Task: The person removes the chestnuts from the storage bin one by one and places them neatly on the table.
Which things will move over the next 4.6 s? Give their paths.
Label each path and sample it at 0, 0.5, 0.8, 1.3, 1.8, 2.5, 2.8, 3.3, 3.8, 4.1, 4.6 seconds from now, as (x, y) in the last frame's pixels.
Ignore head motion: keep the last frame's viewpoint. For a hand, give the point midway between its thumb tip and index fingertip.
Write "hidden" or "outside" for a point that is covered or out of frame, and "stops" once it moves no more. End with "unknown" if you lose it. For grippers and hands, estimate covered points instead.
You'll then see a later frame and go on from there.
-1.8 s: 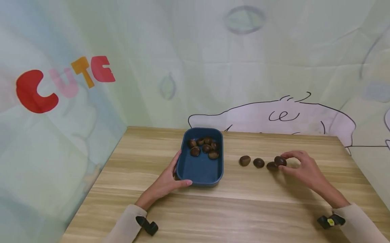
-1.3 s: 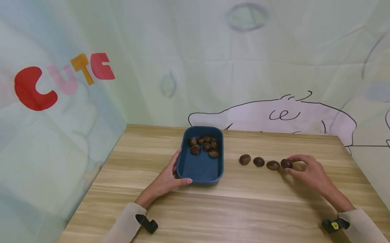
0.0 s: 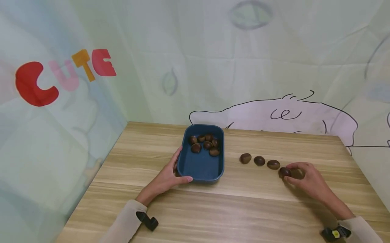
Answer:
dark brown chestnut: (285, 173) (284, 174) (283, 174) (279, 175) (277, 176) (277, 176) (277, 176) (277, 176) (277, 176) (277, 176) hidden
right hand: (276, 173) (275, 174) (275, 174) (271, 176) (270, 174) (266, 157) (257, 151) (242, 147) (233, 145) (226, 145) (215, 145)

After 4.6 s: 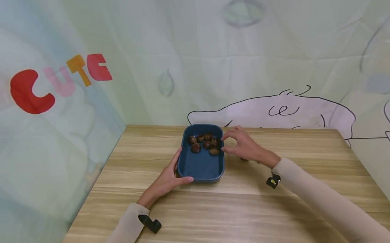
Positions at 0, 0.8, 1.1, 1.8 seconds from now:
right hand: (214, 145) (199, 147) (195, 148) (191, 149)

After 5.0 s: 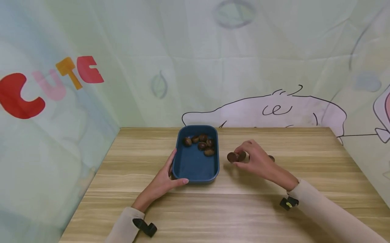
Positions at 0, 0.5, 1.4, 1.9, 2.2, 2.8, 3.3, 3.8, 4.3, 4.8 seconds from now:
reddish brown chestnut: (233, 157) (244, 162) (256, 168) (257, 169) (257, 169) (257, 169) (257, 169) hidden hidden hidden
right hand: (227, 158) (238, 164) (250, 168) (251, 168) (249, 161) (228, 150) (209, 147) (202, 152) (197, 157) (198, 158)

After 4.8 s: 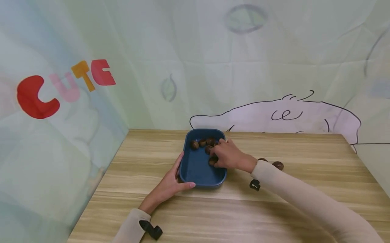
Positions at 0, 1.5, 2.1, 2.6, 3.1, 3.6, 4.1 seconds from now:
oval brown chestnut: (213, 161) (234, 164) (242, 171) (244, 172) (247, 173) stops
right hand: (205, 161) (225, 164) (233, 171) (236, 172) (239, 173) (240, 173) (241, 168)

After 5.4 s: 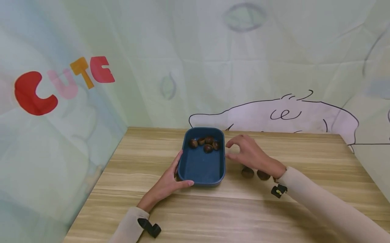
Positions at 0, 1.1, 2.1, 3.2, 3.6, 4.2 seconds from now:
round dark chestnut: (208, 148) (208, 148) (206, 153) (208, 161) (214, 161) (225, 160)
right hand: (218, 150) (201, 152) (197, 154) (199, 162) (205, 162) (216, 160)

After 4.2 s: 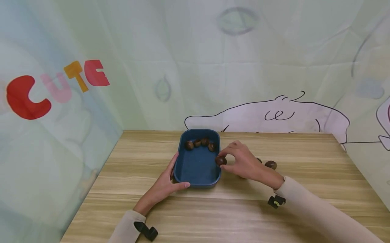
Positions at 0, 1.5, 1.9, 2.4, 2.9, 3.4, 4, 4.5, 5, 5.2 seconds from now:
round dark chestnut: (221, 161) (239, 181) (243, 184) (245, 188) (247, 189) (252, 190) stops
right hand: (212, 161) (230, 180) (234, 184) (236, 188) (238, 189) (242, 190) (243, 187) (245, 169) (240, 152) (233, 149)

